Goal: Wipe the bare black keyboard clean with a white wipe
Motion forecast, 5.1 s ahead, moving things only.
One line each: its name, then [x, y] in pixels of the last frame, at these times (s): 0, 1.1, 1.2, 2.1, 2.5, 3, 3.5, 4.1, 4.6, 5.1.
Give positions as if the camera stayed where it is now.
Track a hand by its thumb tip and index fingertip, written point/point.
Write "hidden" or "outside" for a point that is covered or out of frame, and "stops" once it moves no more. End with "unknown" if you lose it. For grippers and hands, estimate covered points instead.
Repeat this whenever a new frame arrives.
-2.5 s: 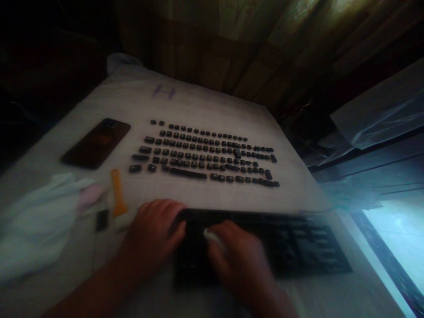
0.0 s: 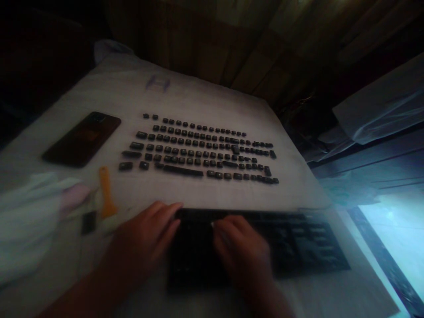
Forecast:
white wipe: [214, 226] [211, 234] [207, 235] [223, 233] [221, 228] [222, 229] [222, 234] [217, 238] [226, 236] [223, 234]
left hand: [175, 220]/[182, 207] [176, 221]/[182, 208] [176, 221]/[182, 208] [176, 221]/[182, 208] [176, 221]/[182, 208] [175, 221]/[183, 209] [176, 221]/[181, 210] [166, 220]/[171, 208] stops
right hand: [221, 229]/[211, 233] [220, 239]/[211, 244] [218, 240]/[209, 246] [230, 234]/[222, 241] [228, 231]/[219, 236] [229, 232]/[219, 235] [229, 237]/[219, 240] [221, 237]/[215, 240] [229, 233]/[226, 239] [228, 233]/[225, 240]

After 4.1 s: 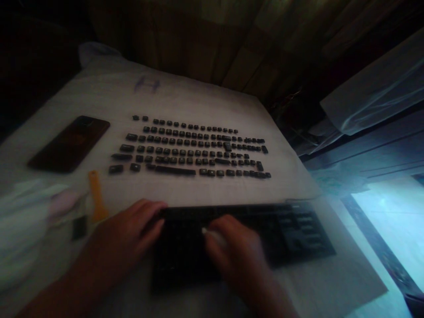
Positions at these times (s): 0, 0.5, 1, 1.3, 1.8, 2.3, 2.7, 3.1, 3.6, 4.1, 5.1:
white wipe: [210, 234] [219, 232] [216, 230] [225, 230] [215, 224] [217, 225] [215, 227] [241, 224] [227, 227] stops
right hand: [214, 233]/[208, 237] [222, 229]/[219, 235] [221, 229]/[218, 236] [228, 227]/[224, 233] [220, 224]/[215, 230] [221, 225]/[216, 232] [220, 229]/[214, 234] [242, 223]/[236, 221] [233, 229]/[223, 228] [232, 228]/[226, 231] [229, 227]/[222, 232]

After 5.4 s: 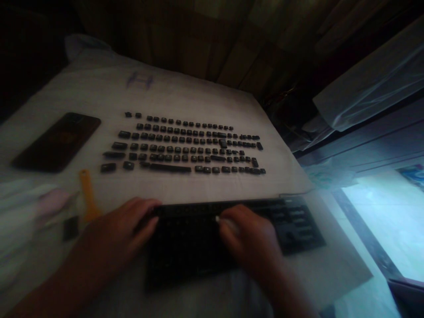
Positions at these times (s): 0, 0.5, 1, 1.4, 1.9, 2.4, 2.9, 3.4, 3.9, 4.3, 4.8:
white wipe: [223, 222] [224, 222] [229, 220] [220, 218] [222, 222] [222, 218] [224, 219] [220, 224] [228, 223] [224, 239] [231, 269]
left hand: [155, 219]/[158, 207] [155, 220]/[158, 207] [149, 217]/[149, 207] [149, 217]/[150, 206] [147, 217]/[150, 206] [148, 217]/[150, 207] [148, 217]/[151, 206] [148, 217]/[150, 207] [147, 216]/[151, 206] [151, 220]/[156, 207] [221, 271]/[227, 265]
right hand: [226, 220]/[220, 223] [226, 219]/[224, 223] [235, 221]/[226, 220] [224, 219]/[218, 221] [225, 222]/[219, 220] [224, 215]/[218, 218] [225, 217]/[220, 220] [222, 222]/[216, 227] [231, 219]/[227, 224] [229, 233]/[227, 239] [230, 258]/[230, 261]

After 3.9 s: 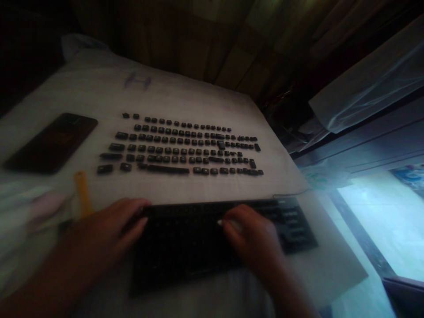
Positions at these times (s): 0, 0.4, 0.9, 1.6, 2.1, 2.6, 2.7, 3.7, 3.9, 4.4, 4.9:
white wipe: [227, 224] [223, 240] [230, 271] [245, 263] [232, 220] [225, 218] [225, 221] [226, 225] [232, 225] [229, 225] [241, 222]
left hand: [144, 218]/[148, 208] [148, 222]/[154, 209] [220, 273]/[226, 267] [232, 253]/[224, 268] [177, 217]/[174, 230] [144, 199]/[145, 194] [142, 198]/[143, 194] [146, 201]/[147, 198] stops
right hand: [230, 220]/[225, 226] [227, 235]/[225, 241] [228, 260]/[228, 263] [244, 259]/[237, 267] [236, 218]/[228, 221] [231, 222]/[224, 227] [232, 226]/[223, 228] [231, 226]/[223, 228] [235, 225]/[228, 227] [234, 224]/[227, 227] [244, 220]/[236, 221]

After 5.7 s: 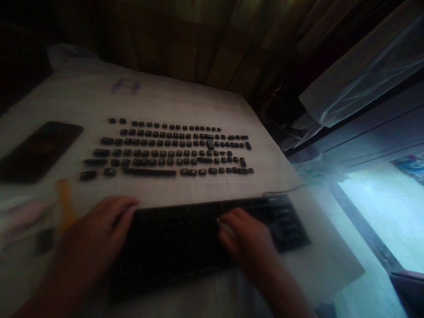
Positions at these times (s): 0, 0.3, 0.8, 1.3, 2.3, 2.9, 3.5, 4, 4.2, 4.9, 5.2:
white wipe: [223, 224] [223, 219] [228, 227] [229, 225] [231, 217] [232, 221] [232, 220] [234, 214] [237, 213] [235, 215] [241, 213]
right hand: [227, 227]/[218, 226] [226, 219]/[219, 221] [232, 228]/[223, 228] [231, 224]/[224, 225] [233, 215]/[226, 215] [233, 221]/[226, 220] [234, 220]/[227, 221] [236, 215]/[229, 212] [239, 214]/[233, 213] [238, 214]/[231, 214] [244, 213]/[236, 212]

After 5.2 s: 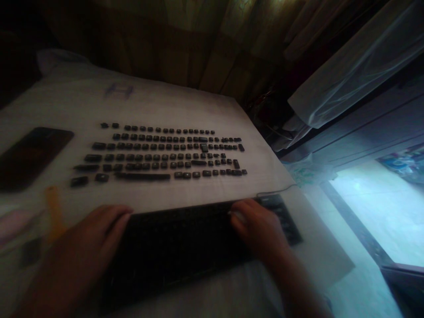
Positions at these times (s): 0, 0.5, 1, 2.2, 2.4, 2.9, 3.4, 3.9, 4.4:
white wipe: [235, 215] [232, 218] [234, 225] [240, 220] [242, 219] [241, 219] [239, 216] [244, 220] [249, 218]
right hand: [238, 214]/[231, 213] [233, 217]/[228, 218] [236, 224]/[229, 225] [241, 220]/[238, 219] [245, 220]/[240, 219] [243, 220]/[240, 219] [240, 217]/[232, 215] [246, 221]/[239, 221] [251, 218]/[245, 217]

